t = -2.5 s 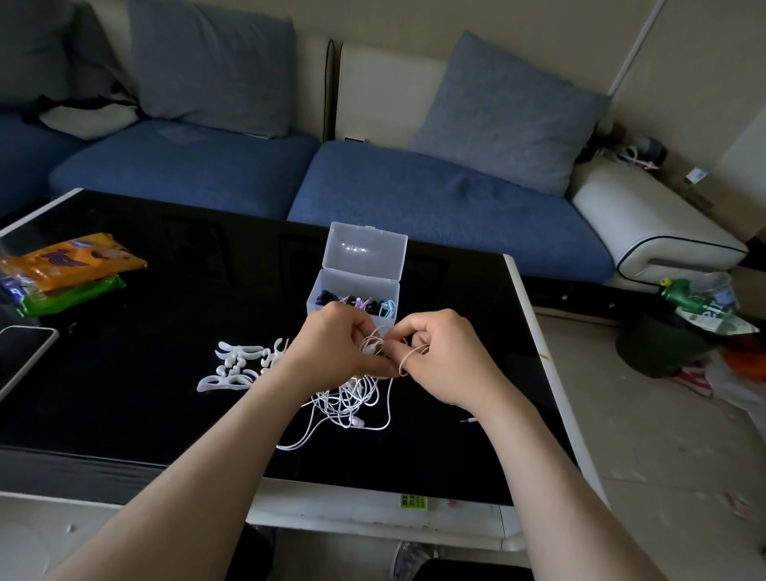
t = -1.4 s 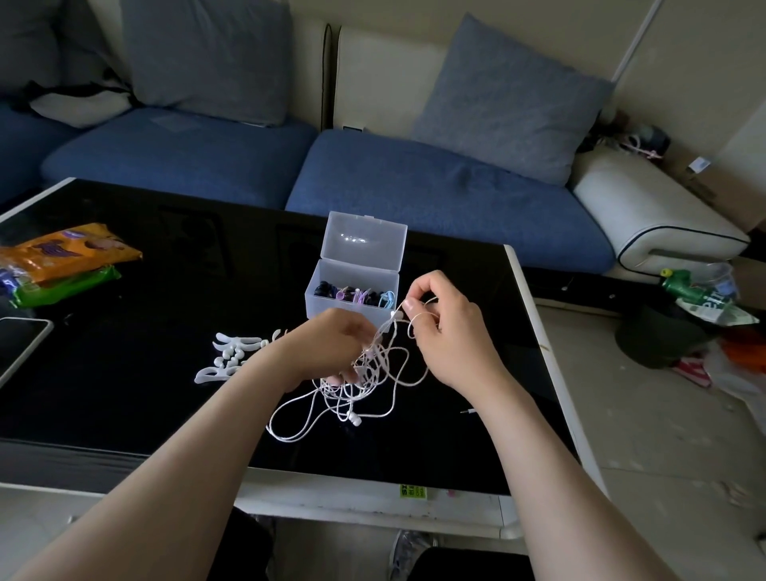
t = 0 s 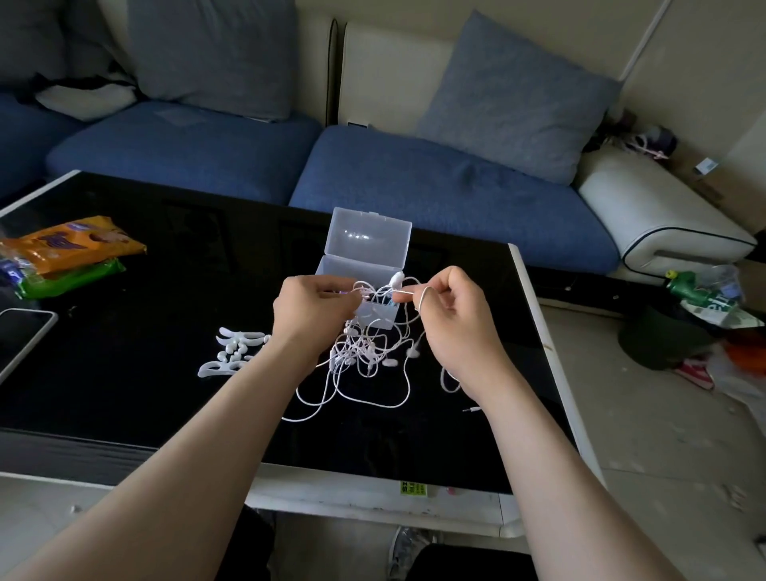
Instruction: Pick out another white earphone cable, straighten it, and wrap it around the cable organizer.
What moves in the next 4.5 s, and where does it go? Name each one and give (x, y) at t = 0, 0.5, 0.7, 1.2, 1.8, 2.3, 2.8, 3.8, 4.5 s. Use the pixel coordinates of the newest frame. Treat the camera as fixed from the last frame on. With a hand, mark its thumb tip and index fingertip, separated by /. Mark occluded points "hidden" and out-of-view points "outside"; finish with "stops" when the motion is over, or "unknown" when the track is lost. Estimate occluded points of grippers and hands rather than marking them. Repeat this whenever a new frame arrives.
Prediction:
white earphone cable: (395, 300) (395, 309) (397, 308) (413, 308) (420, 308) (431, 311) (436, 316) (456, 319) (409, 335)
tangled white earphone cable: (356, 356) (355, 359) (357, 361) (356, 370) (362, 374) (369, 382) stops
left hand: (363, 294)/(363, 291) (347, 306)/(350, 313) (349, 308)/(346, 301) (354, 311)/(367, 321) (376, 308)/(384, 305) (365, 296)/(367, 306) (344, 318)/(340, 312) (377, 312)/(375, 334) (396, 324)/(405, 345)
right hand: (422, 292)/(426, 300) (418, 301)/(419, 308) (429, 296)/(430, 295) (452, 290)/(444, 289) (465, 287)/(448, 293) (458, 282)/(447, 291) (438, 296)/(432, 297) (504, 312)/(476, 319) (412, 321)/(399, 318)

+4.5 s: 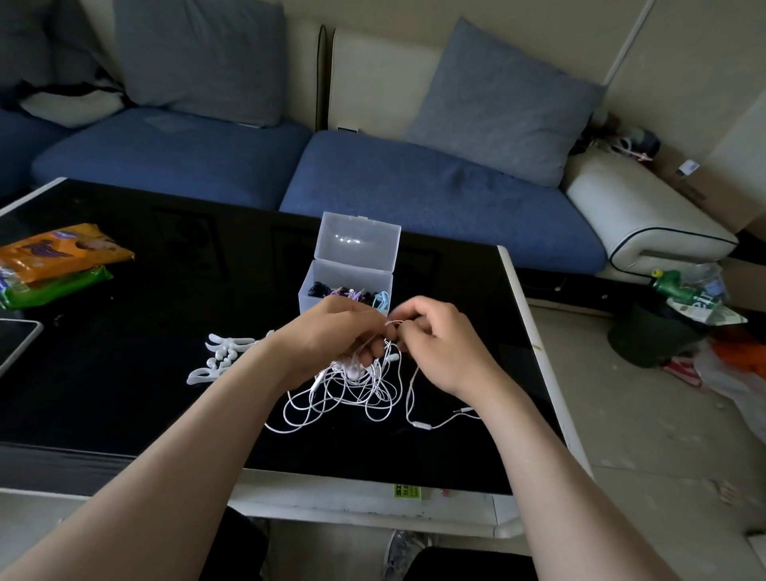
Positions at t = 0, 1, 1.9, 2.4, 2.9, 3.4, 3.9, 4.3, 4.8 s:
white earphone cable: (397, 338) (363, 316) (385, 307) (390, 323) (398, 313) (366, 300) (403, 331) (396, 302) (376, 321)
left hand: (384, 327)/(393, 348) (354, 321)/(368, 298) (384, 304)/(393, 296) (373, 328)/(399, 322) (390, 328)/(415, 329) (356, 314)/(374, 297) (381, 346)/(408, 354) (396, 320)/(416, 305) (359, 343)/(387, 333)
right hand: (400, 324)/(388, 321) (369, 351)/(364, 369) (400, 333)/(394, 349) (386, 331)/(391, 349) (434, 280)/(428, 305) (376, 349)/(371, 375) (437, 292)/(432, 310) (410, 306)/(405, 330) (382, 329)/(378, 348)

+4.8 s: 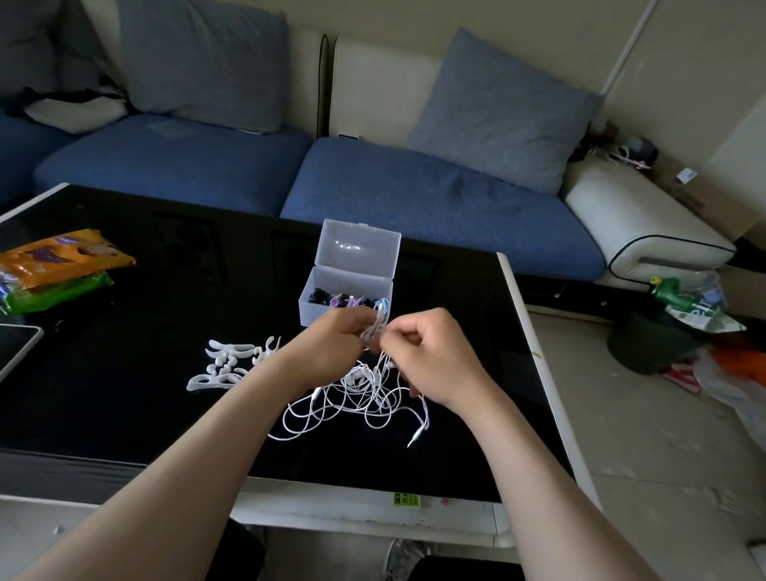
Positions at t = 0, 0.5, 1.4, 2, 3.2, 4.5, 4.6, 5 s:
white earphone cable: (376, 328) (398, 322) (393, 340) (393, 311) (393, 318) (361, 311) (371, 322) (386, 325)
left hand: (359, 350)/(387, 340) (378, 340)/(411, 334) (374, 354)/(393, 360) (388, 307)/(413, 311) (387, 339)/(402, 333) (351, 327)/(372, 313) (354, 334)/(380, 330) (385, 318)/(403, 336)
right hand: (382, 337)/(378, 355) (438, 300)/(426, 313) (446, 285)/(442, 306) (435, 328)/(426, 341) (418, 301)/(408, 307) (381, 334)/(372, 356) (388, 321)/(382, 344) (417, 294)/(415, 309)

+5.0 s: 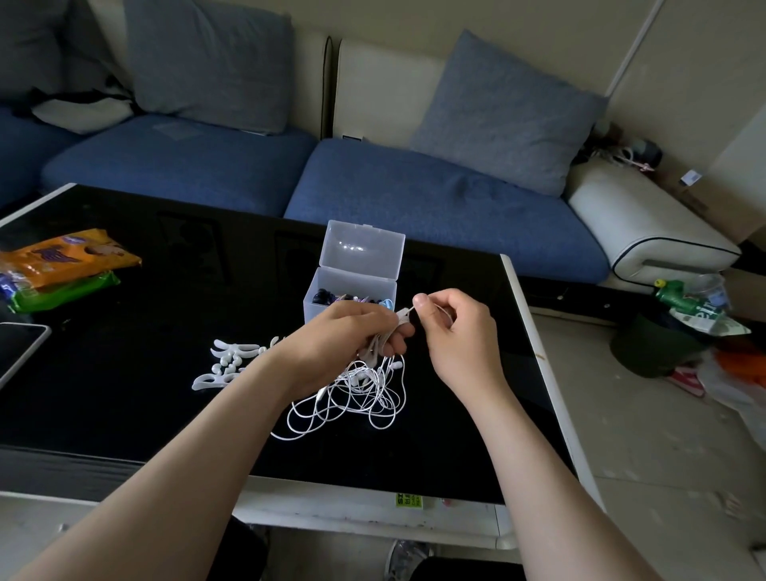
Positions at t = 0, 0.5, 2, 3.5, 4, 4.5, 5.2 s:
white earphone cable: (391, 326) (377, 310) (348, 292) (250, 272) (298, 262) (312, 252) (354, 259)
white cable organizer clip: (270, 347) hidden hidden (266, 343) (304, 315) (342, 286) (402, 240)
left hand: (390, 319)/(408, 337) (376, 300)/(396, 302) (334, 287)/(345, 297) (254, 260)/(272, 270) (301, 250)/(319, 259) (320, 242)/(336, 250) (362, 254)/(377, 262)
right hand: (422, 296)/(420, 310) (399, 310)/(383, 321) (355, 298)/(355, 309) (286, 339)/(274, 332) unknown

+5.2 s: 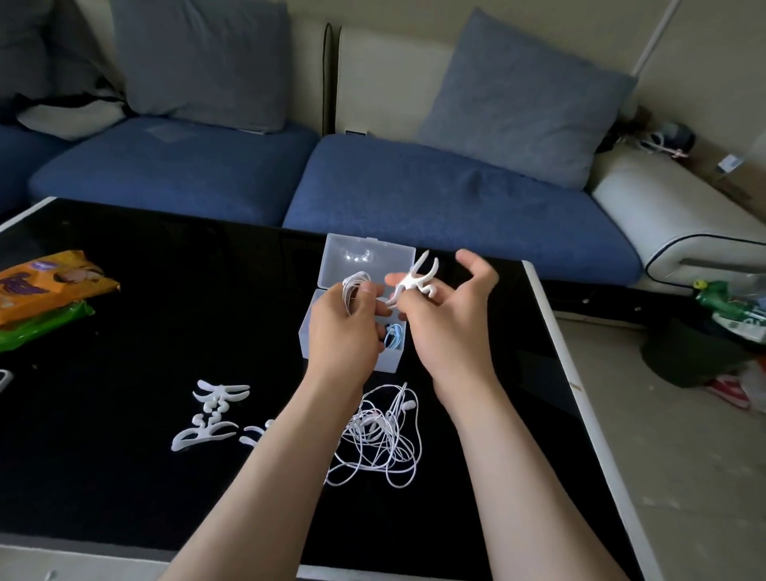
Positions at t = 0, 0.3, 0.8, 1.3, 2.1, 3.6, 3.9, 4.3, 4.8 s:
white earphone cable: (356, 291) (359, 289) (355, 302) (356, 306) (373, 313) (383, 298) (376, 304) (377, 299) (369, 293)
white cable organizer clip: (414, 280) (420, 285) (399, 288) (394, 303) (400, 313) (392, 312) (385, 292) (380, 290) (375, 296)
left hand: (364, 285)/(383, 294) (369, 283)/(387, 292) (367, 290)/(383, 300) (368, 304)/(385, 310) (374, 289)/(400, 308) (368, 288)/(399, 307) (368, 300)/(395, 305) (392, 280)/(399, 298) (367, 261)/(392, 291)
right hand: (408, 296)/(446, 258) (417, 303)/(427, 261) (403, 303)/(394, 268) (373, 309)/(371, 289) (374, 312)/(377, 298) (383, 315)/(369, 304) (372, 303)/(395, 261) (373, 310)/(389, 263) (391, 293)/(387, 266)

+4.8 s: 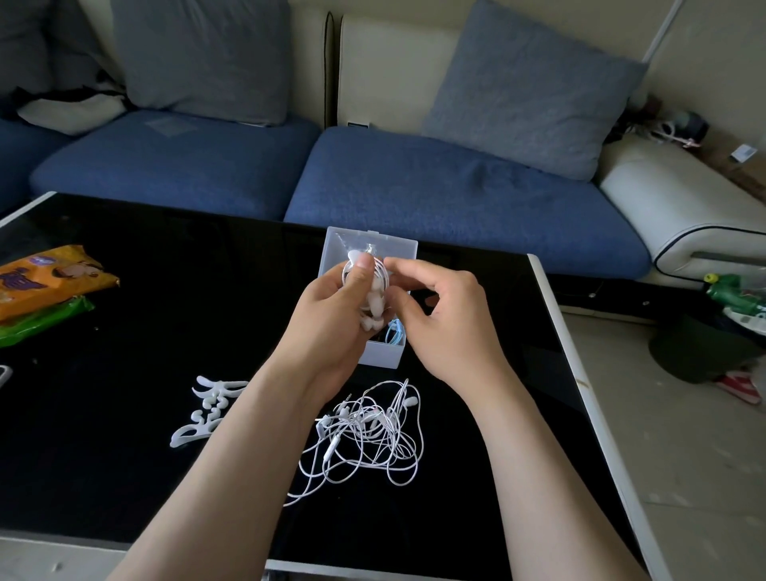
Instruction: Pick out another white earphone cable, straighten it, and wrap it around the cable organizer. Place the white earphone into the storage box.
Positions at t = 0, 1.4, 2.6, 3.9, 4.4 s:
white earphone cable: (367, 287) (337, 274) (327, 288) (347, 289) (327, 318)
white cable organizer clip: (373, 290) (344, 276) (334, 296) (357, 286) (336, 311)
left hand: (364, 254)/(391, 285) (341, 259)/(360, 257) (326, 263)/(347, 280) (288, 312)/(314, 289) (310, 336)/(310, 337)
right hand: (390, 287)/(385, 259) (341, 296)/(358, 281) (353, 281)/(355, 265) (349, 293)/(352, 270) (337, 313)/(324, 298)

